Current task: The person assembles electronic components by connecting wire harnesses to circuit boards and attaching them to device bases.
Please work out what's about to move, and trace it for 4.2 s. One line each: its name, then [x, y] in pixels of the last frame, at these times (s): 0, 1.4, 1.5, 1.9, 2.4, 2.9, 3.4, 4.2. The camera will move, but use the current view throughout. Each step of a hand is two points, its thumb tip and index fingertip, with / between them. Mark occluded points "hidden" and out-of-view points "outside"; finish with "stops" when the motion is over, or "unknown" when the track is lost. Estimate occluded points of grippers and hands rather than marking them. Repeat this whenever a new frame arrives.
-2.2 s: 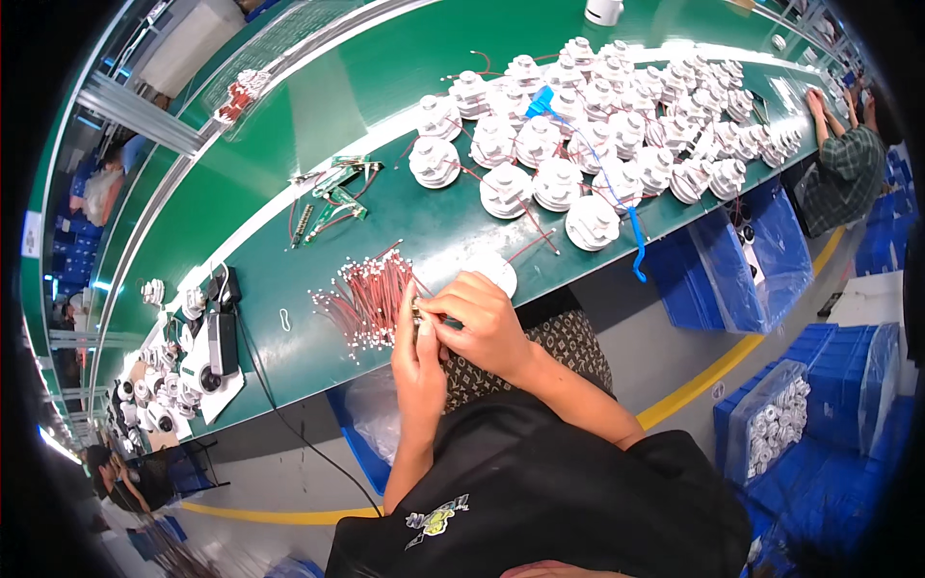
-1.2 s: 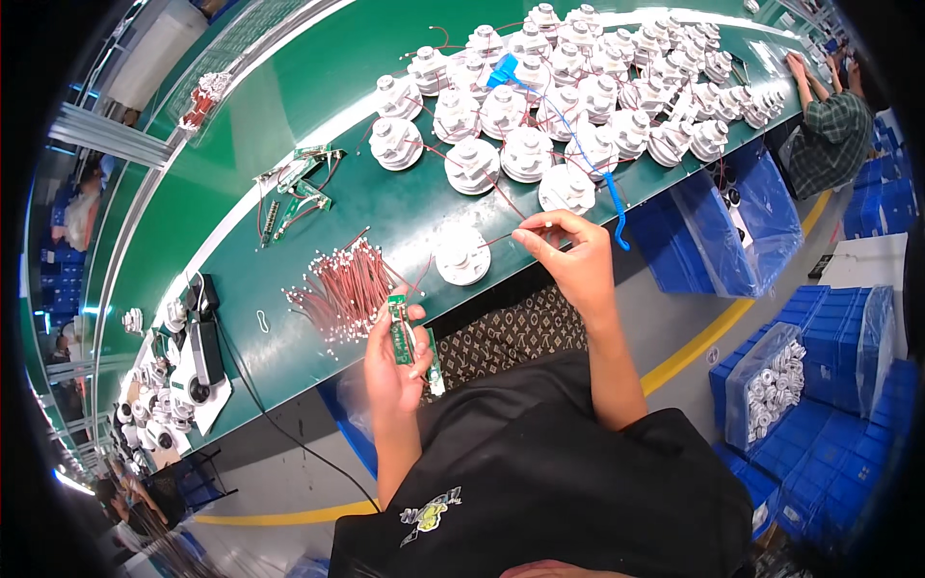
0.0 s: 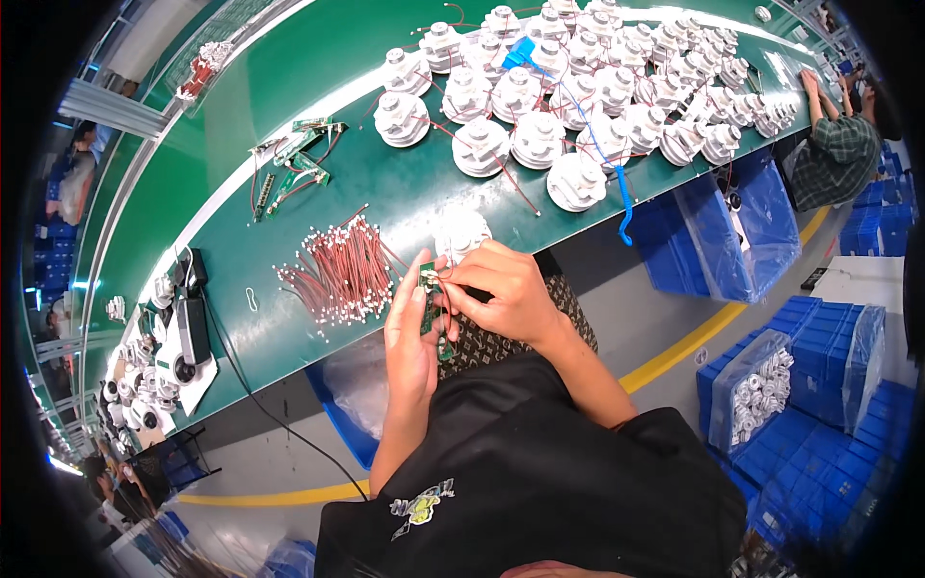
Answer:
white round device base: [462, 236] [462, 236] [462, 236] [442, 254] [343, 105] [299, 79] stops
green circuit board pair with wires: [432, 298] [429, 298] [419, 304] [427, 271] [303, 102] [312, 76] stops
left hand: [417, 289]/[420, 254] [460, 309]/[412, 261] [455, 311]/[403, 261] [473, 282]/[401, 229] [355, 90]/[315, 78] [301, 99]/[297, 97] [282, 155]/[257, 142] [279, 186]/[267, 169]
right hand: [452, 286]/[450, 278] [452, 287]/[451, 274] [466, 282]/[459, 258] [492, 257]/[470, 231] [493, 251]/[480, 266] [457, 275]/[462, 280] stops

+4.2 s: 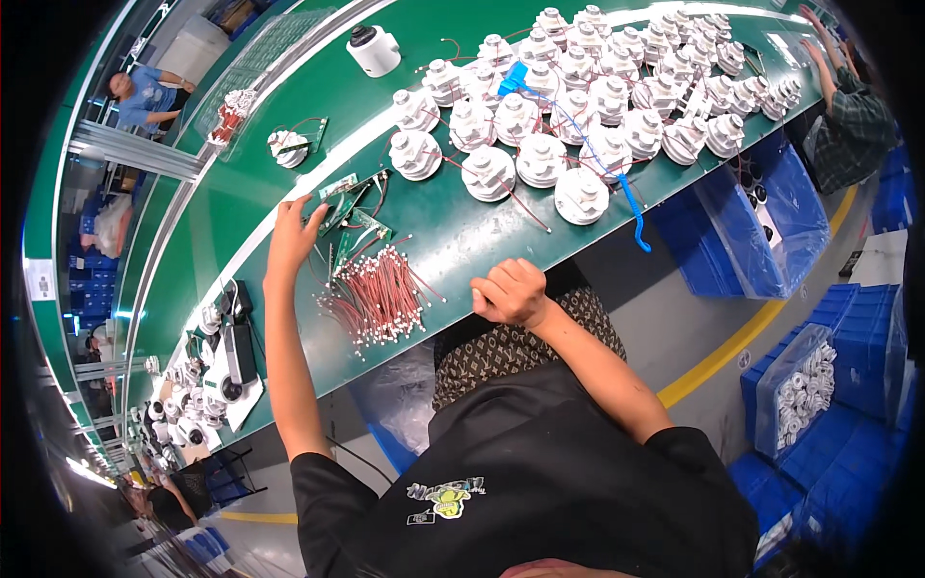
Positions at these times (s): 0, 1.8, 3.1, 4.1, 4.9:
red wire with white connectors: hidden hidden hidden [499, 235] [477, 252]
left hand: [319, 210]/[308, 195] [392, 275]/[389, 247] [396, 178]/[388, 174] [352, 178]/[338, 169] [409, 170]/[380, 129]
right hand: [481, 287]/[484, 285] [451, 272]/[447, 261] [491, 249]/[491, 244] [501, 239]/[500, 237] [476, 255]/[478, 250]

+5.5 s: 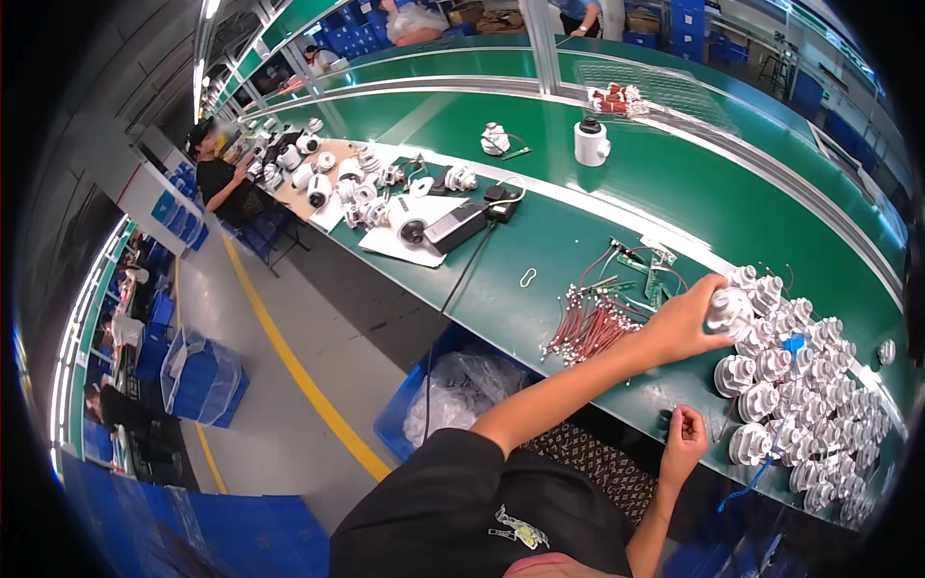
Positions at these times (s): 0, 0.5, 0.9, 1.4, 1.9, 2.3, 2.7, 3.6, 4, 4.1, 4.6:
white round device base: [728, 312] [672, 368] [690, 379] [699, 381] stops
green circuit board pair with wires: hidden [645, 303] [645, 303] [645, 303] [645, 303] [645, 303] [647, 307] [581, 187] [622, 376] [618, 400] [650, 424]
red wire with white connectors: [676, 410] [700, 425] [675, 389] [672, 379] [669, 370] [658, 370] [726, 381] [734, 391] [705, 395] [701, 396] [660, 400]
left hand: [726, 341]/[723, 284] [667, 389]/[674, 342] [675, 403]/[676, 359] [679, 404]/[685, 374] [664, 387]/[678, 355] [650, 389]/[668, 353] [644, 315]/[661, 300] [582, 156]/[585, 155] [634, 322]/[652, 325] [636, 349]/[654, 350] [651, 391]/[665, 387]
right hand: [678, 411]/[678, 409] [698, 429]/[702, 423] [663, 392]/[665, 387] [693, 425]/[696, 414] [672, 402]/[681, 380] [659, 396]/[667, 371] [726, 389]/[727, 371] [740, 399]/[738, 386] [713, 401]/[715, 392] [692, 396]/[694, 388] [663, 411]/[672, 401]

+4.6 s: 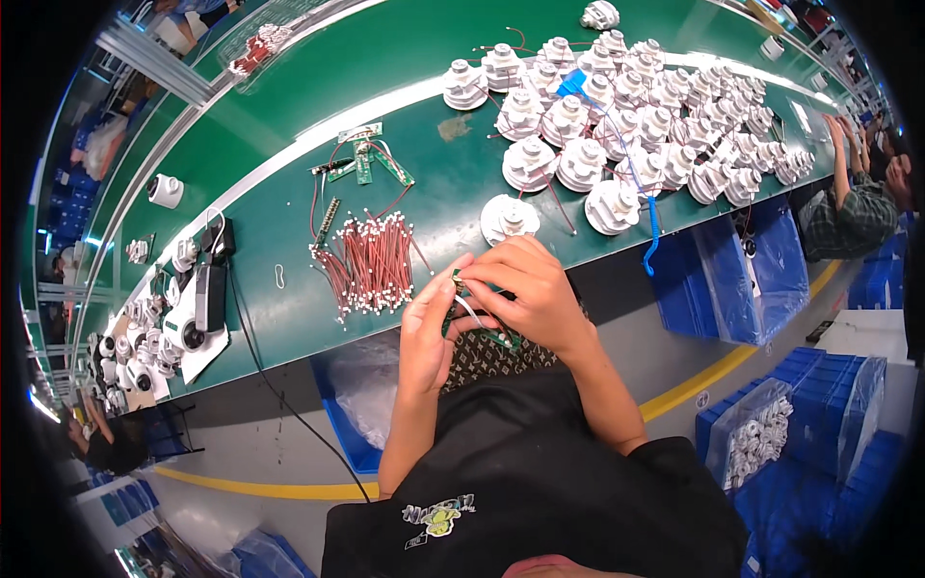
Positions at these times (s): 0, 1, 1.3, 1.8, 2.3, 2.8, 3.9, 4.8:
green circuit board pair with wires: [478, 311] [446, 285] [446, 289] [444, 294] [451, 309] [443, 325] [460, 312] [472, 298]
red wire with white connectors: [462, 285] hidden hidden hidden [466, 290] [462, 244] [470, 250] hidden
left hand: [448, 282]/[466, 258] [434, 285]/[441, 253] [426, 291]/[434, 256] [433, 294]/[440, 257] [431, 280]/[441, 254] [425, 289]/[442, 265] [437, 278]/[450, 256] [457, 273]/[461, 248]
right hand: [478, 288]/[476, 274] [465, 294]/[468, 278] [462, 294]/[461, 277] [459, 295]/[458, 277] [499, 254]/[502, 238] [512, 187]/[507, 173] [489, 283]/[485, 270] [477, 281]/[479, 272]

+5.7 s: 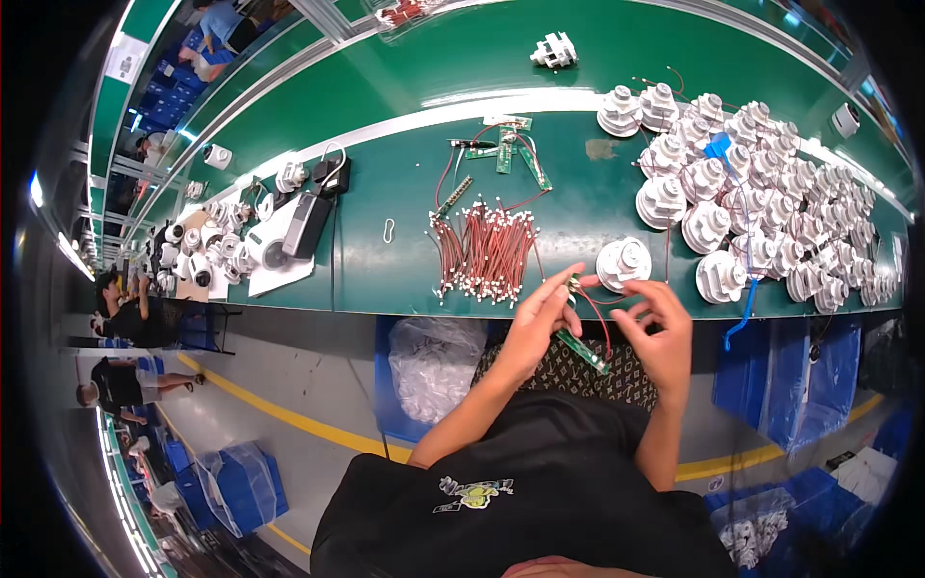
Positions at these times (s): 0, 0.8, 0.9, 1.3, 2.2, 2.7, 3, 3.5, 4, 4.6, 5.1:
white round device base: [623, 264] [634, 254] [634, 258] [615, 199] [492, 78] stops
green circuit board pair with wires: [574, 327] [603, 287] [618, 272] [600, 211] [490, 106] stops
white round device base: [554, 52] [554, 52] [554, 52] [554, 52] [467, 59] [372, 40] [541, 225] [615, 248] stops
red wire with white connectors: [603, 301] [584, 266] hidden hidden hidden hidden hidden hidden hidden hidden hidden
red wire with white connectors: hidden hidden hidden hidden hidden hidden hidden hidden hidden [441, 221] [499, 238]
left hand: [564, 289]/[579, 268] [583, 280]/[569, 237] [616, 295]/[588, 222] [604, 190]/[598, 147] [465, 74]/[469, 43] [352, 47]/[361, 45] [563, 256]/[531, 193] [608, 275]/[589, 217] [471, 231]/[462, 231] [444, 213]/[442, 206] [498, 243]/[501, 238]
right hand: [623, 309]/[629, 286] [632, 277]/[644, 246] [640, 277]/[643, 246] [640, 278]/[637, 250] [610, 289]/[613, 269] [613, 286]/[618, 267] [612, 284]/[614, 267] [646, 273]/[651, 255] [644, 273]/[646, 260] [642, 274]/[644, 261] [654, 288]/[654, 274]

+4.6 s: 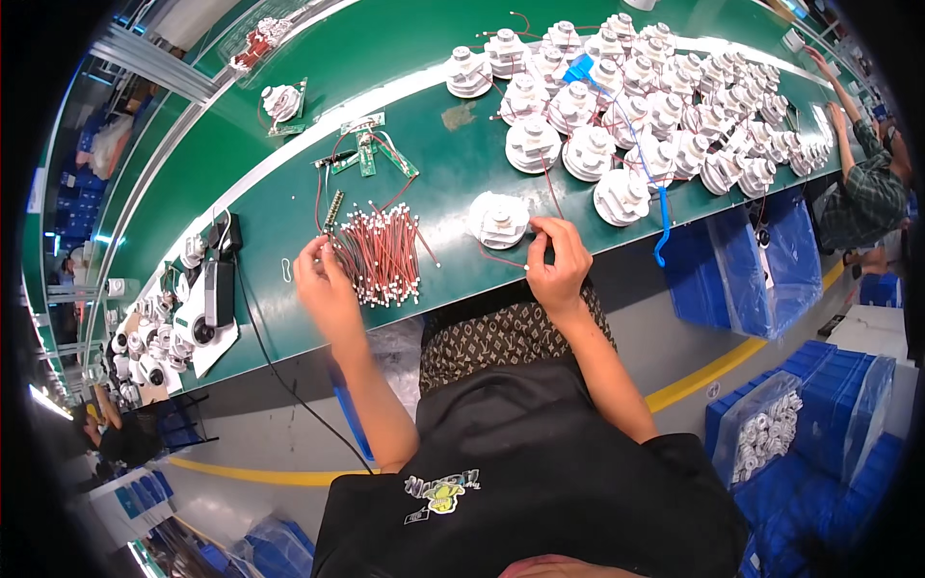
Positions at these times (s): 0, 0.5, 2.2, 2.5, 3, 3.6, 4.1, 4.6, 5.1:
white round device base: [499, 220] [499, 220] [513, 242] [508, 247] [509, 245] [511, 237] [509, 222] stops
red wire with white connectors: [332, 253] [382, 253] [515, 237] [503, 249] [501, 246] [499, 208] [467, 229] stops
left hand: [329, 246]/[328, 240] [379, 259]/[382, 253] [508, 282]/[493, 206] [508, 283]/[495, 216] [505, 279]/[494, 214] [516, 272]/[491, 198] [501, 271]/[457, 199] [336, 264]/[322, 267] [336, 265]/[318, 274]
right hand: [543, 234]/[538, 221] [554, 245]/[549, 232] [521, 244]/[517, 244] [514, 255]/[510, 256] [515, 257]/[509, 259] [516, 250]/[513, 260] [576, 219]/[564, 221] [588, 212]/[575, 211] [610, 229]/[606, 219]

